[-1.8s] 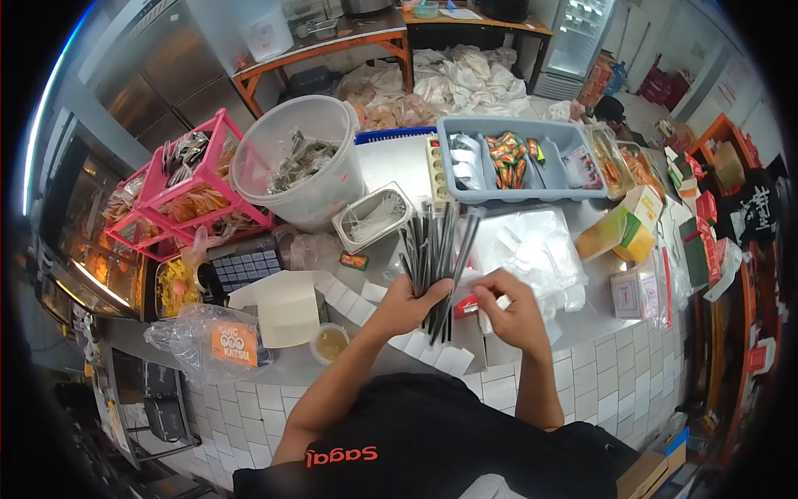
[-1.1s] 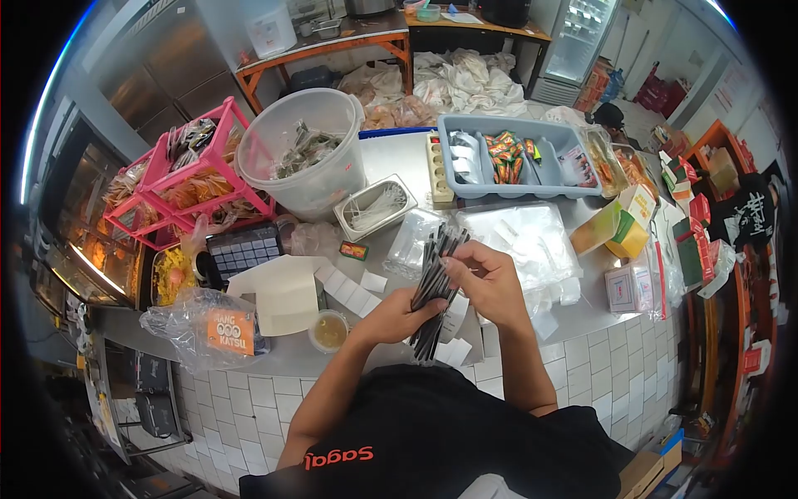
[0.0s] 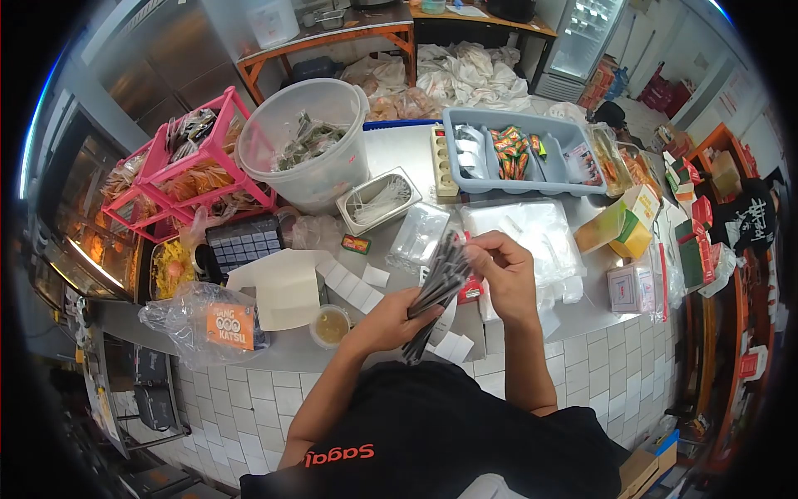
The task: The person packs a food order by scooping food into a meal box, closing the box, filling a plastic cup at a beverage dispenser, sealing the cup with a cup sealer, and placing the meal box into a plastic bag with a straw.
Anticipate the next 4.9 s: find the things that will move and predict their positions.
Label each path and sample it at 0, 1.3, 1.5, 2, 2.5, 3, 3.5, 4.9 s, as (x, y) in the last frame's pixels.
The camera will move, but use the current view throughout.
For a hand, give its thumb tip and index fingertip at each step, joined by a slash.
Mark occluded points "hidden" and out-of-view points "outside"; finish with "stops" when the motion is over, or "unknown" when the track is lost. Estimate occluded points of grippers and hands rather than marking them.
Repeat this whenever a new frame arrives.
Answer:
bundle of black wrapped straws: (435, 289) (546, 159) (546, 159) hidden hidden hidden hidden hidden
single black straw: hidden (518, 256) (448, 287) (366, 289) (155, 332) hidden hidden hidden
white printed receipt: (445, 317) (386, 305) (406, 309) (261, 339) (180, 354) (169, 345) (158, 348) (128, 409)
orange Mang Katsu meal box: (231, 327) (231, 327) (231, 327) (231, 327) (224, 330) (250, 324) hidden (219, 340)
clear plastic carrier bag: (199, 324) (199, 324) (199, 324) (199, 324) (191, 332) (220, 312) (216, 297) (202, 330)
left hand: (441, 311)/(434, 306) (391, 319)/(390, 305) (408, 330)/(411, 316) (260, 347)/(265, 340) (166, 329)/(170, 315) (156, 325)/(161, 323) (149, 337)/(154, 331) (109, 393)/(100, 363)
right hand: (469, 252)/(467, 247) (568, 187)/(550, 185) (516, 205)/(490, 198) (327, 294)/(327, 292) (153, 341)/(149, 337) (226, 321)/(234, 314) (241, 305)/(252, 295) (137, 366)/(132, 359)

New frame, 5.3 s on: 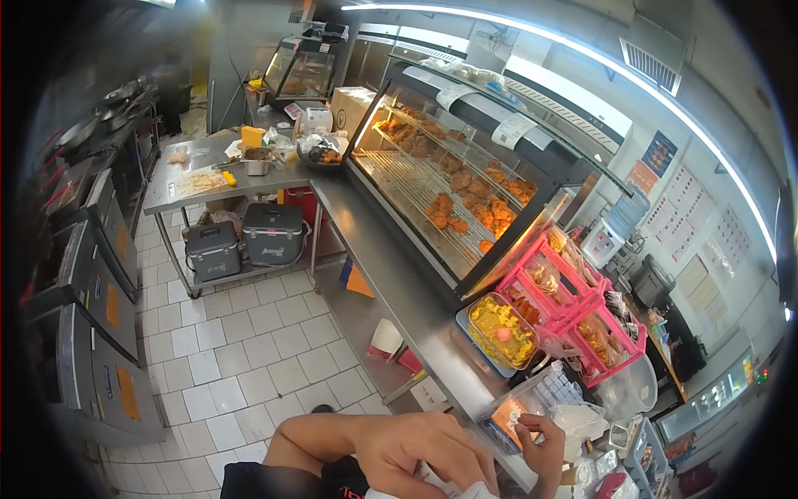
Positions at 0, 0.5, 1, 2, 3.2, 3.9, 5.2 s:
white printed receipt: (436, 482) (200, 261) (317, 349) (463, 363) (489, 383) (502, 366) (662, 406)
orange Mang Katsu meal box: (511, 419) (511, 419) (511, 419) (511, 419) (507, 429) (532, 423) (518, 422)
clear plastic carrier bag: (530, 405) (530, 405) (530, 405) (530, 405) (531, 428) (502, 415) (581, 406)
left hand: outside/(478, 495) (184, 269)/(205, 275) (348, 338)/(370, 323) (454, 369)/(461, 357) (476, 387)/(491, 385) (506, 366)/(496, 354) (656, 422)/(665, 396)
right hand: (517, 428)/(523, 421) (370, 337)/(379, 330) (334, 368)/(346, 354) (480, 365)/(492, 359) (519, 426)/(512, 431) (642, 444)/(640, 445) (646, 445)/(643, 448)

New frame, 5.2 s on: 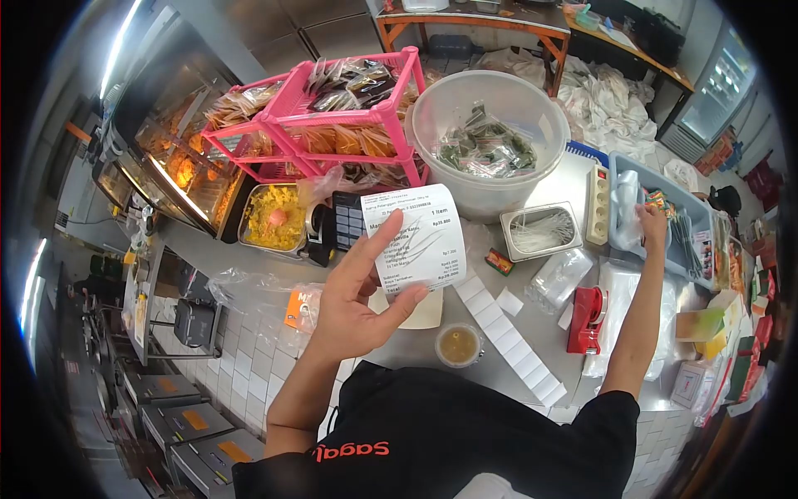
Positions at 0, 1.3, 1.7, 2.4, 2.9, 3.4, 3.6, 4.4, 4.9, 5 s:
white printed receipt: (414, 240) (160, 254) (195, 265) (202, 252) (208, 249) (212, 246) (210, 245) (217, 244) stops
thin clear plastic glove: (630, 206) (741, 227) (236, 288) hidden hidden hidden hidden hidden hidden hidden
left hand: (420, 292)/(396, 213) (213, 277)/(178, 256) (229, 288)/(203, 260) (210, 277)/(200, 249) (214, 275)/(206, 247) (217, 274)/(210, 245) (216, 272)/(207, 243) (221, 270)/(214, 241) stops
right hand: (639, 206)/(639, 210) (742, 251)/(733, 243) (257, 316)/(240, 298) (287, 303)/(277, 293) (287, 310)/(279, 301) (267, 302)/(270, 299) (278, 301)/(285, 294) (266, 305)/(263, 297) (270, 307)/(266, 298) (276, 306)/(270, 295)

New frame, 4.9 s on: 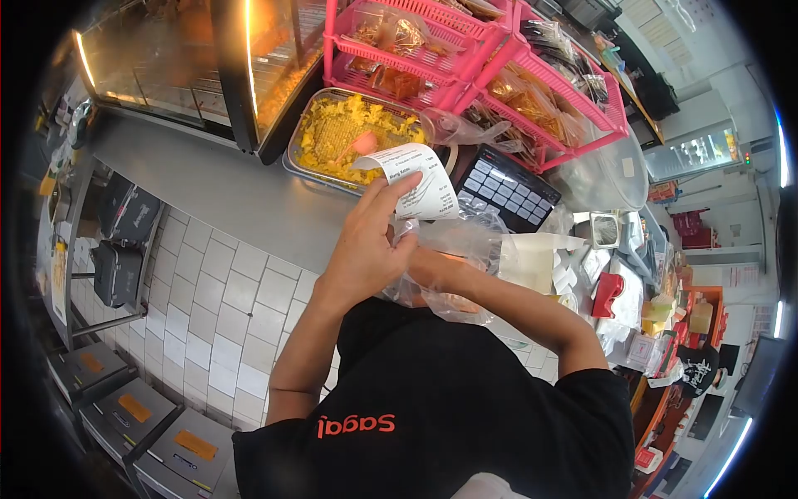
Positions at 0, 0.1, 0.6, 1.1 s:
white printed receipt: (416, 180) (416, 182) (418, 188) (532, 187)
clear plastic carrier bag: (449, 267) (448, 265) (461, 275) (534, 303)
left hand: (401, 231)/(417, 178) (400, 231)/(416, 179) (414, 241)/(422, 184) (500, 309)/(548, 220)
right hand: (400, 280)/(382, 265) (400, 276)/(383, 260) (413, 282)/(415, 273) (539, 277)/(537, 237)

